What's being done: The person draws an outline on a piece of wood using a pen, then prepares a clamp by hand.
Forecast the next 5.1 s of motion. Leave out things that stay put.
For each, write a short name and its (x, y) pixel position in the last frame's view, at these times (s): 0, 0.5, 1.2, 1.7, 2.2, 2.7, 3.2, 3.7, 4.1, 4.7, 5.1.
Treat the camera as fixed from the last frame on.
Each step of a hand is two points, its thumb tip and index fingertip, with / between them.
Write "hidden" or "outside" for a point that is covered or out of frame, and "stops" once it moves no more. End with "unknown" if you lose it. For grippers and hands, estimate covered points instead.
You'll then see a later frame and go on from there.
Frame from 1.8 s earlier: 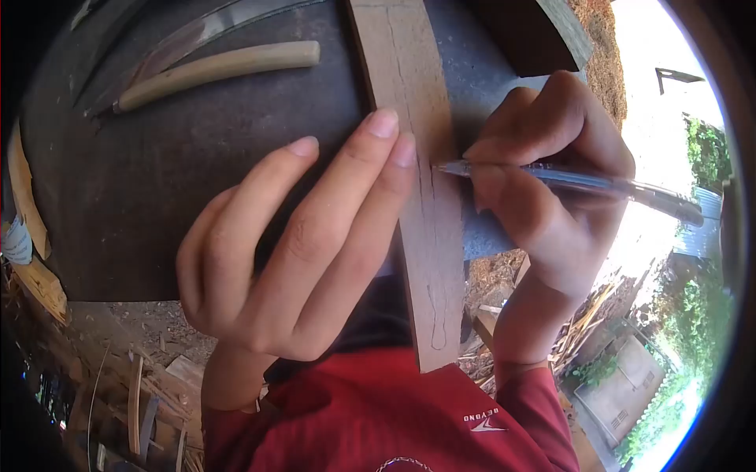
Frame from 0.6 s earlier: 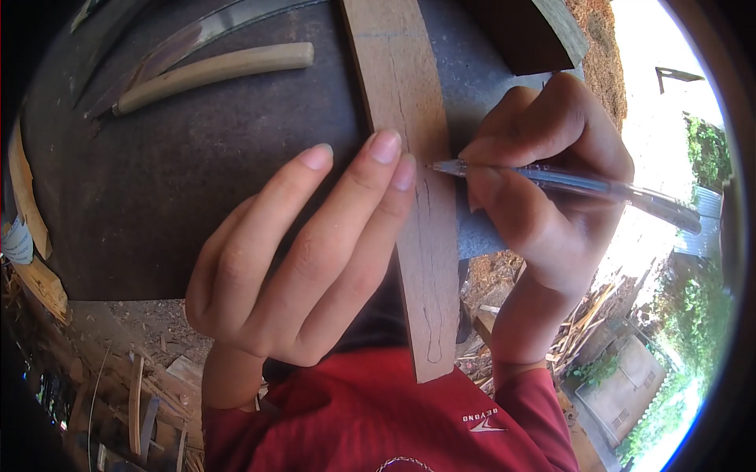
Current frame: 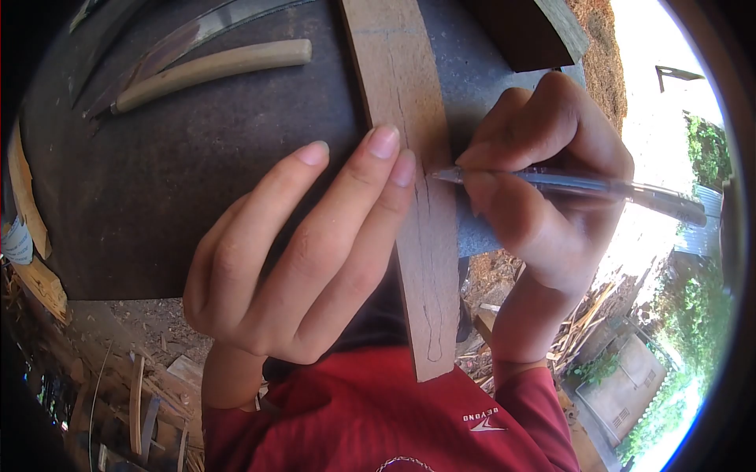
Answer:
blue and clear ballpoint pen: (573, 184) (578, 90) (563, 78) (569, 88) (565, 94) (568, 98) (570, 108) (575, 118) (578, 123) (574, 127) (578, 139)
left hand: (361, 215)/(375, 166) (359, 223)/(373, 167) (371, 224)/(379, 166) (370, 222)/(379, 166) (369, 223)/(376, 163) (368, 222)/(376, 163) (363, 220)/(375, 163) (365, 227)/(377, 164) (366, 230)/(377, 161) unknown
right hand: (487, 200)/(506, 166) (479, 96)/(491, 78) (456, 69)/(468, 60) (456, 58)/(468, 55) (466, 64)/(479, 61) (469, 74)/(481, 70) (466, 82)/(483, 82) (474, 100)/(493, 97) (477, 135)/(495, 103) (478, 120)/(493, 113) (475, 121)/(498, 121)

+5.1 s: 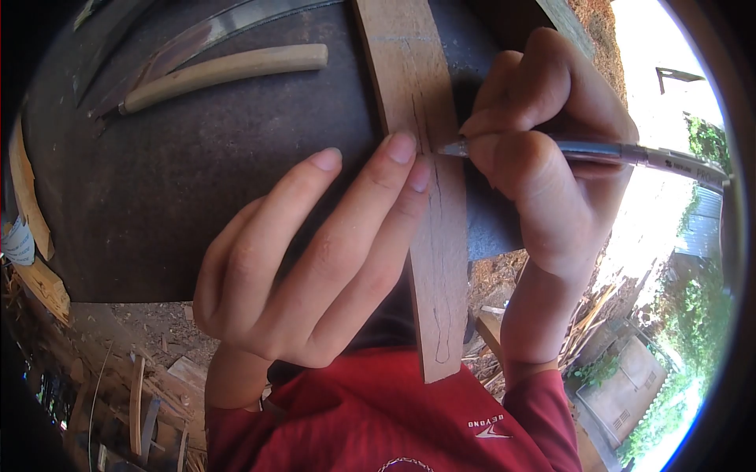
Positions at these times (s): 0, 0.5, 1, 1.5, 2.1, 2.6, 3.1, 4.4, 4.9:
light wooden slat with drawn outline: (442, 179) (440, 175) (435, 175) (433, 211) (482, 278) (543, 321) (531, 302) (548, 449) (534, 395)
blue and clear ballpoint pen: (588, 151) (585, 143) (576, 145) (501, 80) (412, 322) (551, 331) (581, 278) (647, 245) (625, 254)
left hand: (379, 234)/(394, 172) (365, 222)/(395, 169) (382, 223)/(399, 167) (381, 235)/(397, 166) (380, 289)/(498, 222) (449, 301)/(553, 281) (327, 339)/(281, 359) unknown
right hand: (495, 132)/(516, 132) (496, 126)/(514, 128) (514, 152)/(521, 151) (510, 175)/(529, 182) (452, 368)/(511, 356) (564, 351)/(584, 361) (591, 307)/(630, 320) (660, 288)/(653, 257) (640, 297)/(615, 282)

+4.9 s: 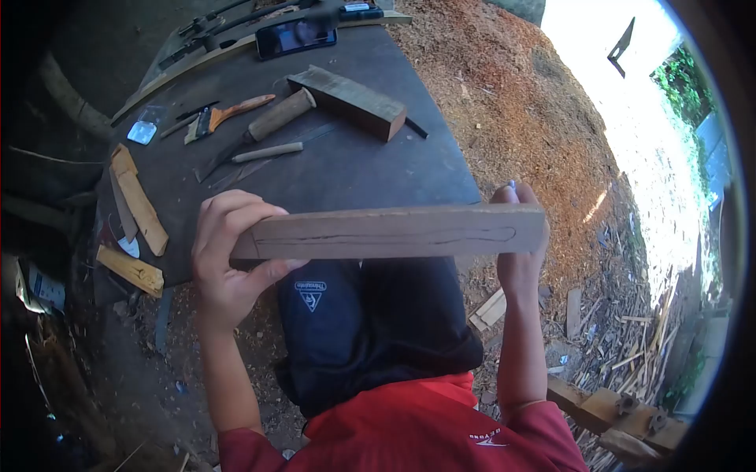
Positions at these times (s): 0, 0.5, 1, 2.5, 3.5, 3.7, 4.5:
light wooden slat with drawn outline: (384, 232) (298, 213) (275, 212) stops
blue and clear ballpoint pen: (513, 190) (476, 187) (316, 191) (199, 201) stops
dark wooden block: (350, 100) (350, 100) (350, 100) (350, 100) (350, 100) (355, 98) (491, 105)
left hand: (304, 259)/(275, 212) (252, 241)/(234, 209) (280, 283)/(267, 257) (338, 285)/(343, 264) (252, 223)/(248, 204) (298, 221)/(295, 201) (389, 163)/(398, 139)
right hand: (504, 191)/(493, 203) (462, 191)/(460, 182) (324, 206)/(294, 159) (401, 156)/(400, 118) (395, 139)/(419, 106) (373, 134)/(400, 95) (492, 123)/(464, 122)

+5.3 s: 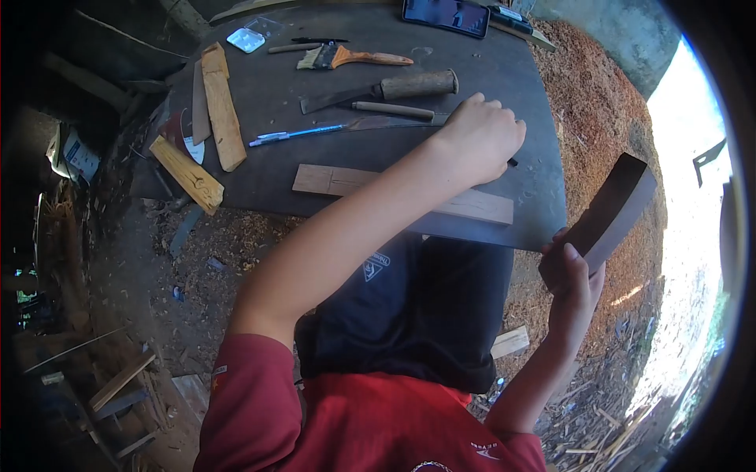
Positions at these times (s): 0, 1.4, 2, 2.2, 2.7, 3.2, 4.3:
dark wooden block: (600, 224) (576, 153) (575, 155) (577, 160) (581, 158) (619, 243) (522, 161)
small chisel with slim pale handle: (389, 109) (400, 112) (454, 190) (476, 245) (479, 217) (489, 219) (448, 160)
left hand: (496, 157)/(501, 137) (383, 111)/(385, 93) (453, 213)/(477, 194) (486, 270)/(490, 255) (489, 227)/(495, 207) (498, 223)/(496, 213) (452, 178)/(442, 151)
right hand: (571, 246)/(576, 228) (548, 172)/(570, 158) (552, 171)/(565, 163) (558, 170)/(565, 163) (565, 171)/(567, 160) (621, 270)/(601, 226) (526, 179)/(549, 150)

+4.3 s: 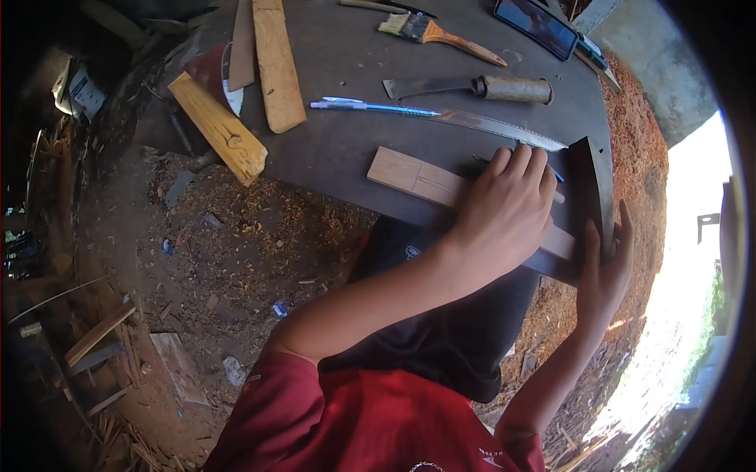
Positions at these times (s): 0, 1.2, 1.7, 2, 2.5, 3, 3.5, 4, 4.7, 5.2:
dark wooden block: (587, 201) (589, 199) (589, 199) (589, 199) (589, 199) (589, 199) (589, 199) (589, 199) (589, 199) (591, 177)
small chisel with slim pale handle: (526, 181) (524, 116) stops
metal C-clamp: (181, 133) (176, 126) (168, 124) (168, 120) (167, 120) (131, 123) (95, 128) (553, 291) (585, 343) (582, 342)
left hand: (540, 209)/(536, 177) (187, 136)/(178, 175) (172, 154)/(191, 153) (169, 155)/(187, 140) (161, 155)/(183, 131) (142, 170)/(171, 149) (132, 199)/(162, 159) (481, 357)/(486, 334) (483, 231)/(501, 188) (602, 276)/(632, 256)
right hand: (596, 225)/(619, 204) (185, 269)/(175, 235) (143, 195)/(170, 154) (147, 183)/(176, 145) (148, 175)/(177, 135) (128, 185)/(149, 140) (107, 229)/(131, 161) (554, 359)/(523, 331) (590, 354)/(568, 353) (593, 349)/(565, 357)

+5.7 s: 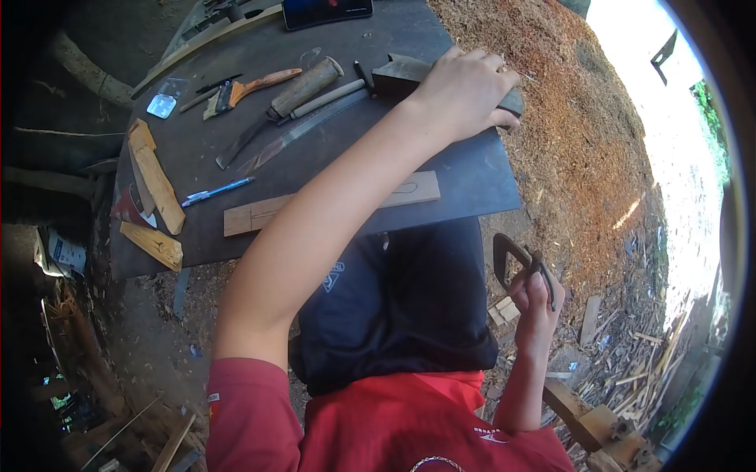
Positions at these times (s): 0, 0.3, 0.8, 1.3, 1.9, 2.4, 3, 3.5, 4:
light wooden slat with drawn outline: (269, 212) (269, 212) (341, 200) (441, 193) (439, 183) (441, 188) (466, 194) hidden hidden
metal C-clamp: (522, 264) (521, 267) (532, 242) (571, 258) (558, 289) (564, 273) (557, 277) (557, 235) (524, 241)
left hand: (513, 119)/(507, 80) (502, 106)/(498, 69) (405, 209)/(401, 169) (497, 214)/(501, 184) (494, 288)/(511, 253) (488, 243)/(507, 194) (516, 266)/(540, 257) (560, 213)/(565, 209) (562, 220)/(567, 214)
right hand: (533, 271)/(513, 291) (535, 273)/(515, 292) (541, 246)/(524, 258) (622, 296)/(572, 269) (629, 291)/(570, 305) (617, 246)/(596, 276) (594, 239)/(586, 238) (514, 234)/(512, 240) (511, 239)/(498, 226)

